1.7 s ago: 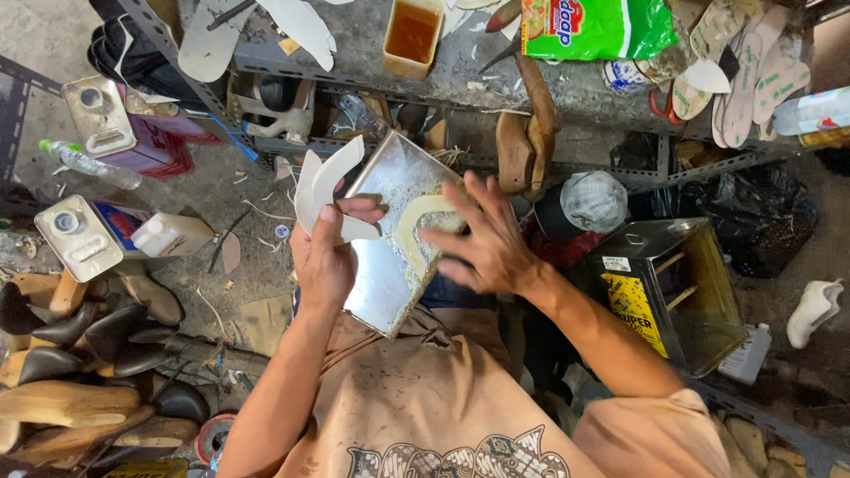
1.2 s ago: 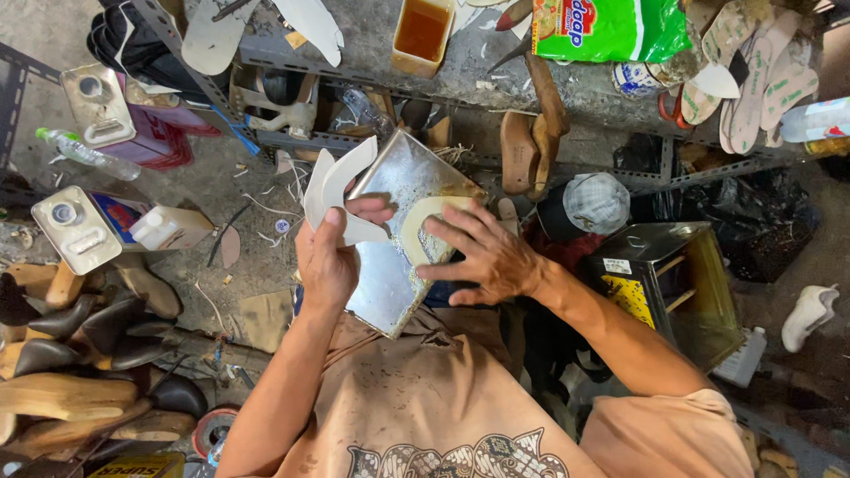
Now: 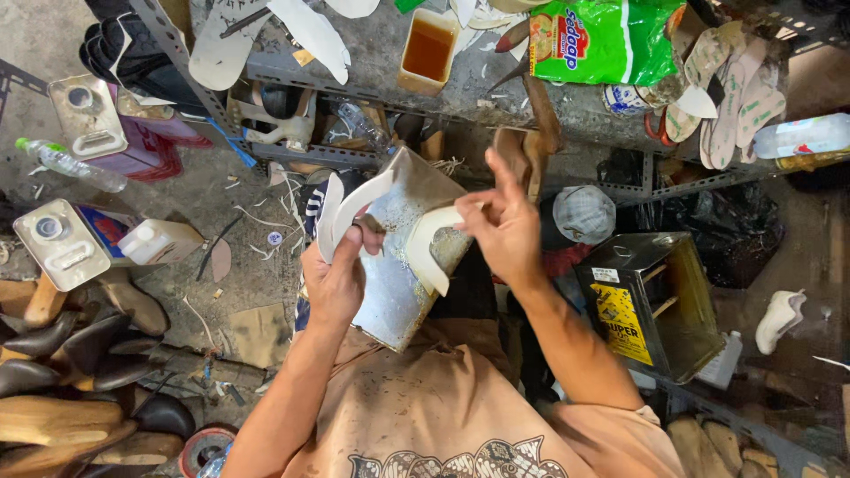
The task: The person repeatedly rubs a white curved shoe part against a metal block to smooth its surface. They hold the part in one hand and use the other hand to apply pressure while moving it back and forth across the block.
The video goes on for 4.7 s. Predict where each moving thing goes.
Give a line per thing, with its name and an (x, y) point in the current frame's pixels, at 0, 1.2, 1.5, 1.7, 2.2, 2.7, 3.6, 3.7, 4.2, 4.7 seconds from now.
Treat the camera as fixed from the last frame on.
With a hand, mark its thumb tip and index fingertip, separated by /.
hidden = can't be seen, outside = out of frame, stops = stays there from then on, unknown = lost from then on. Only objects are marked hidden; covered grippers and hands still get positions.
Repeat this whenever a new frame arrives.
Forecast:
bunch of white curved shoe parts: (343, 212) (357, 214) (386, 213) (399, 212) (399, 212) (350, 213) (345, 210) stops
left hand: (356, 229)/(379, 242) (373, 239)/(385, 230) (389, 245)/(398, 236) (400, 248)/(409, 241) (401, 243)/(408, 237) (366, 239)/(382, 233) (365, 232)/(377, 224) stops
right hand: (460, 206)/(491, 153) (446, 130)/(457, 119) (487, 212)/(481, 185) (462, 241)/(455, 219) (442, 275)/(443, 232) (446, 297)/(420, 251) (453, 301)/(414, 257) (460, 318)/(425, 282) (453, 309)/(439, 261) (433, 303)/(423, 264)

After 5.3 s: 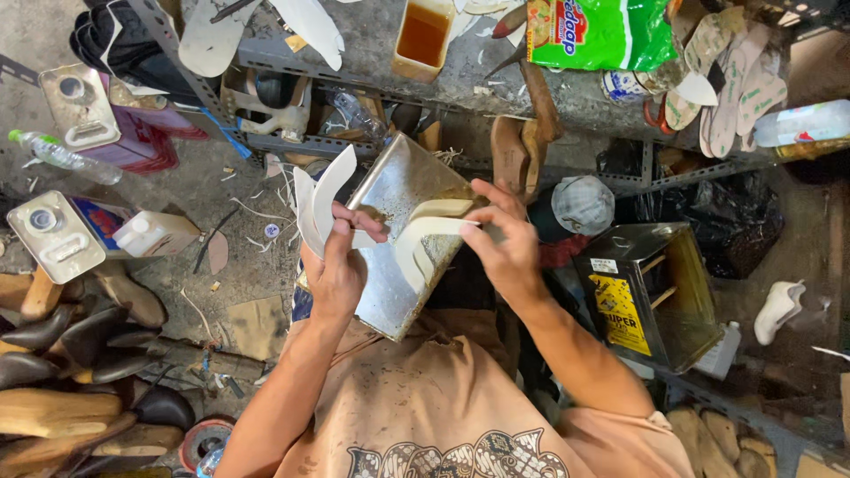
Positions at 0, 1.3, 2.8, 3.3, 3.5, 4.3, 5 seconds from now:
bunch of white curved shoe parts: (320, 199) (328, 192) (351, 192) (345, 196) (341, 195) (346, 190) (349, 190)
left hand: (344, 219)/(356, 213) (337, 216)/(371, 215) (356, 219)/(376, 207) (352, 218)/(378, 210) (352, 216)/(382, 207) (355, 212)/(387, 206) (354, 215)/(374, 206)
right hand: (464, 229)/(464, 225) (407, 83)/(415, 13) (436, 256)/(448, 203) (431, 286)/(412, 233) (454, 268)/(435, 222) (436, 284)/(400, 232) (464, 243)/(462, 200)

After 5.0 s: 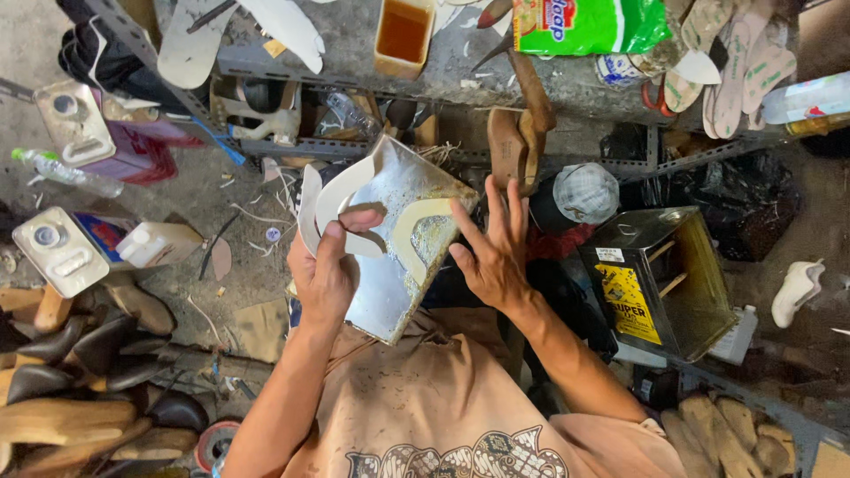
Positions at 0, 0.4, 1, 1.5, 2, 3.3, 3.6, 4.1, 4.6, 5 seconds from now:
bunch of white curved shoe parts: (329, 199) (359, 219) (319, 216) (339, 219) (313, 205) (340, 210) (337, 214) (372, 210) (378, 210) (363, 212)
white curved shoe part: hidden hidden (400, 227) (425, 178) (406, 222) stops
left hand: (336, 225)/(357, 213) (360, 231)/(386, 217) (344, 238)/(361, 210) (347, 233)/(380, 221) (321, 226)/(340, 206) (352, 233)/(370, 227) (346, 235)/(369, 229) (377, 239)/(400, 236) (379, 237)/(400, 230) (366, 235)/(388, 233)
right hand: (453, 245)/(450, 201) (420, 216)/(468, 129) (450, 203)/(469, 148) (477, 163)/(517, 107) (445, 202)/(483, 146) (429, 84)/(423, 47) (437, 93)/(439, 77) (449, 232)/(449, 201) (426, 250)/(447, 194) (417, 281)/(406, 217)

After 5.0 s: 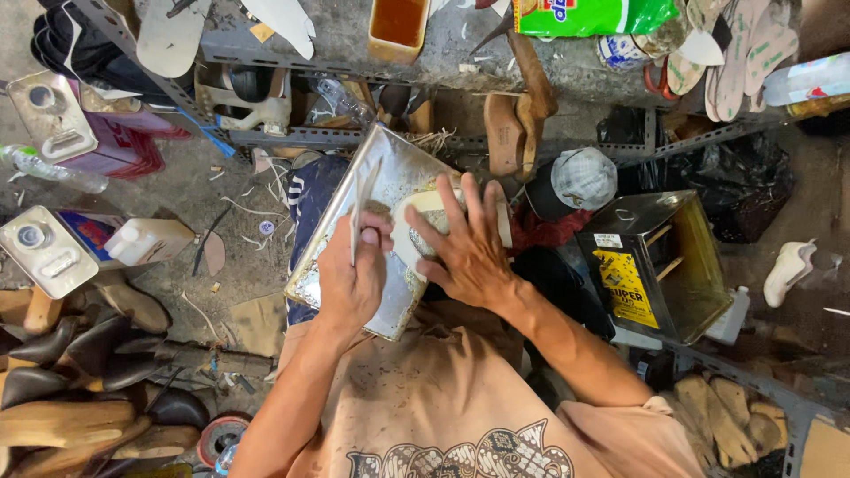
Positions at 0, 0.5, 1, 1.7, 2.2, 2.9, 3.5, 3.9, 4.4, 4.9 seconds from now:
bunch of white curved shoe parts: (360, 206) (328, 203) (328, 198) (322, 201) (313, 202) (318, 201) (311, 200) (319, 194) (371, 206) (381, 204)
white curved shoe part: (405, 214) (405, 214) (405, 214) (405, 214) (435, 207) (409, 215) stops
left hand: (364, 230)/(387, 227) (342, 227)/(364, 220) (344, 222)/(365, 214) (342, 224)/(363, 217) (333, 225)/(356, 219) (336, 225)/(355, 217) (324, 229)/(358, 228) (329, 222)/(362, 223) (377, 234)/(395, 226) (386, 236)/(399, 231)
right hand: (418, 275)/(404, 210) (420, 280)/(385, 229) (441, 296)/(406, 256) (425, 281)/(399, 246) (499, 205)/(502, 211) (453, 199)/(464, 192) (386, 65)/outside (412, 90)/(429, 43) (464, 222)/(469, 186) (459, 186)/(486, 142)

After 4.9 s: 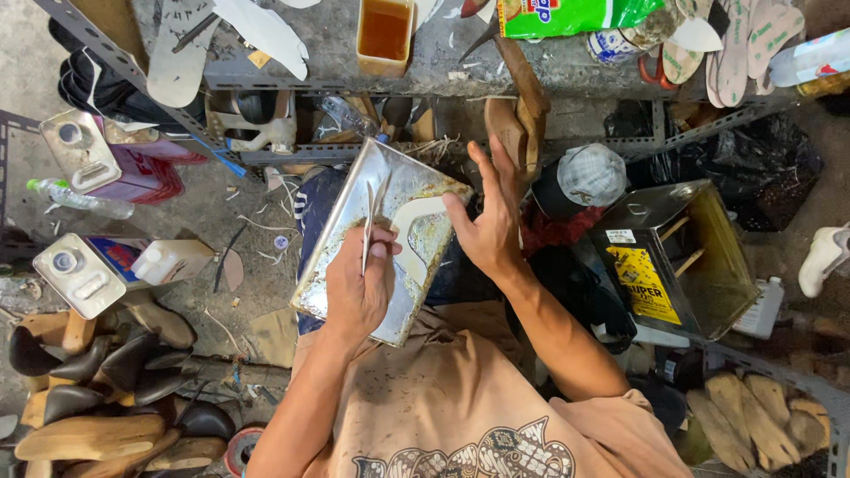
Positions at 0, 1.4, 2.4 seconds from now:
bunch of white curved shoe parts: (371, 212) (329, 216) (314, 211)
left hand: (376, 243)/(391, 237) (338, 244)/(364, 237) (329, 237)/(355, 232)
right hand: (448, 190)/(470, 146) (415, 281)/(396, 234) (441, 307)/(398, 278)

